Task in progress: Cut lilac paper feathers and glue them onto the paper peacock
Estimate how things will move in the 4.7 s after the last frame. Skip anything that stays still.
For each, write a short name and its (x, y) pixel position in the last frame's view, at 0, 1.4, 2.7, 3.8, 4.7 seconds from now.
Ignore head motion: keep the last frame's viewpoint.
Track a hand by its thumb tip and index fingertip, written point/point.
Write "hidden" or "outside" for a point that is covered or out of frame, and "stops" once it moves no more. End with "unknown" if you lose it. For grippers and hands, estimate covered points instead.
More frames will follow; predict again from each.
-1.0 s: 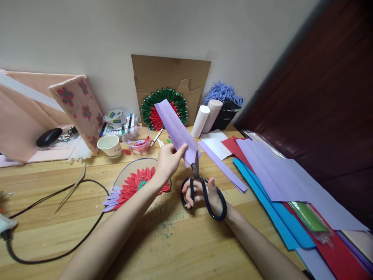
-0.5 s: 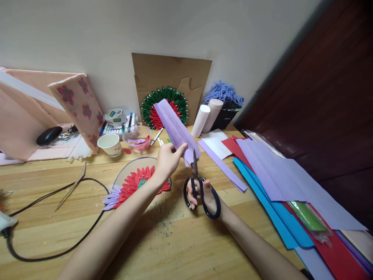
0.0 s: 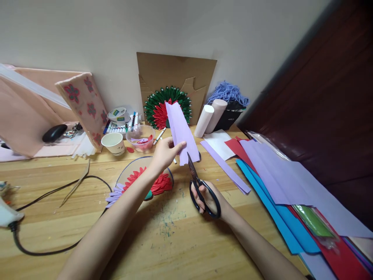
folded lilac paper strip: (181, 133) (188, 136) (209, 162) (192, 163) (204, 162)
left hand: (189, 143)/(184, 148) (189, 148)/(180, 156) (183, 138)/(177, 151) (193, 149)/(189, 152) (195, 147)/(191, 152)
right hand: (202, 186)/(195, 196) (201, 189)/(195, 201) (215, 182)/(199, 193) (219, 183)/(197, 195) (217, 188)/(197, 195)

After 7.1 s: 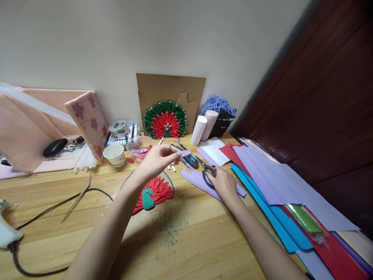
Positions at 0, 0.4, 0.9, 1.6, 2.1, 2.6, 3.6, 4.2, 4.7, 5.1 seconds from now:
small lilac paper feather: (185, 154) (159, 163) (144, 155) (149, 155) (151, 158) (149, 158) (152, 154) (153, 152) (154, 153) (157, 155)
left hand: (184, 154)/(183, 158) (157, 161)/(157, 169) (146, 156)/(148, 153) (149, 156)/(153, 155) (150, 157)/(152, 155) (149, 157)/(150, 154) (151, 154)/(151, 151) (151, 157)/(156, 151) (151, 157)/(157, 151) (154, 159)/(159, 156)
right hand: (208, 173)/(213, 172) (167, 162)/(166, 160) (149, 156)/(147, 154) (154, 156)/(152, 156) (156, 158)/(153, 158) (154, 160)/(150, 157) (157, 155)/(159, 152) (158, 155)/(156, 150) (158, 156)/(156, 151) (162, 156)/(159, 157)

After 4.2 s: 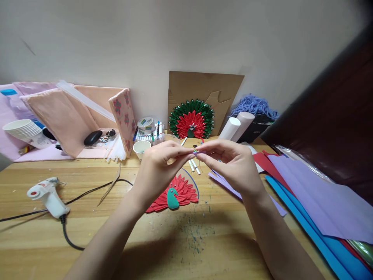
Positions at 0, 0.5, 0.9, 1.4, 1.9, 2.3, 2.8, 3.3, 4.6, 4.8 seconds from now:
small lilac paper feather: (195, 152) (195, 154) (197, 156) (188, 153) (188, 156) (189, 155) (189, 157) (189, 152) (193, 157) (183, 147)
left hand: (193, 157)/(197, 151) (193, 158)/(198, 152) (195, 160)/(199, 158) (186, 157)/(188, 158) (184, 158)/(186, 161) (188, 159)/(190, 162) (182, 158)/(188, 158) (191, 158)/(193, 158) (191, 158)/(190, 162) (182, 149)/(179, 153)
right hand: (199, 157)/(198, 150) (199, 158)/(197, 152) (203, 158)/(201, 159) (204, 153)/(202, 150) (193, 157)/(193, 160) (191, 156)/(191, 158) (191, 157)/(192, 159) (192, 154)/(193, 154) (195, 157)/(196, 157) (205, 150)/(206, 150)

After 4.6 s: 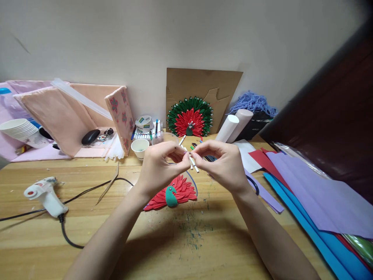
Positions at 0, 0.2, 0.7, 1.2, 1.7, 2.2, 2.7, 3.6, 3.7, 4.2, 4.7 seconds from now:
small lilac paper feather: (190, 155) (180, 145) (190, 150) (189, 150) (188, 155) (191, 155) (191, 156) (191, 151) stops
left hand: (188, 156)/(187, 160) (179, 147)/(176, 151) (190, 151)/(191, 156) (191, 150)/(192, 152) (190, 155)/(189, 157) (190, 157)/(192, 158) (188, 160)/(193, 159) (192, 156)/(192, 152) (191, 152)/(191, 153) (189, 152)/(188, 155) (189, 149)/(187, 154)
right hand: (192, 155)/(193, 155) (203, 148)/(203, 148) (196, 154)/(193, 152) (198, 154)/(192, 151) (195, 159)/(190, 158) (194, 157)/(194, 157) (196, 158)/(195, 157) (201, 154)/(199, 152) (201, 153)/(200, 150) (199, 155)/(200, 153) (200, 154)/(197, 154)

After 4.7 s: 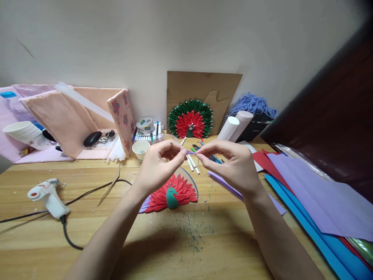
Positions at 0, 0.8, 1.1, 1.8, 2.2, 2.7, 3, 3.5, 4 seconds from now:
small lilac paper feather: (191, 152) (186, 152) (185, 151) (184, 150) stops
right hand: (200, 156)/(198, 155) (196, 158)/(193, 154) (197, 156)/(194, 155) (198, 156)/(190, 155) (197, 157)/(191, 157) (194, 156)/(191, 157) (194, 156)/(191, 156) (193, 155)/(191, 153) (192, 155)/(193, 154)

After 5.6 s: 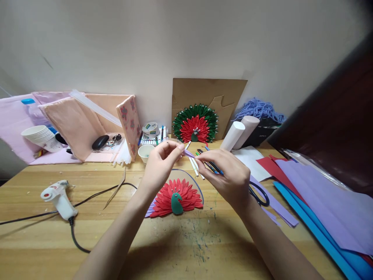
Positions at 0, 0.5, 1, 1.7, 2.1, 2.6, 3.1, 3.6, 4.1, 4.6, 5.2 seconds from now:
small lilac paper feather: (189, 153) (186, 152) (191, 155) (187, 154) (189, 155) (189, 156) (187, 155) (185, 154) (155, 186) (135, 211) (134, 213)
left hand: (186, 147)/(185, 152) (183, 147)/(181, 151) (188, 150)/(186, 154) (183, 150)/(182, 154) (184, 156)/(190, 152) (185, 156)/(189, 154) (186, 152)/(182, 148) (177, 147)/(176, 144) (143, 179)/(146, 178) (129, 204)/(133, 206) (130, 213)/(131, 210)
right hand: (199, 162)/(196, 163) (199, 160)/(196, 162) (198, 161)/(194, 160) (197, 161)/(193, 161) (199, 160)/(194, 160) (199, 160)/(194, 160) (195, 161)/(193, 158) (195, 159)/(193, 160) (166, 186)/(164, 188) (145, 212)/(144, 214) (137, 215)/(138, 214)

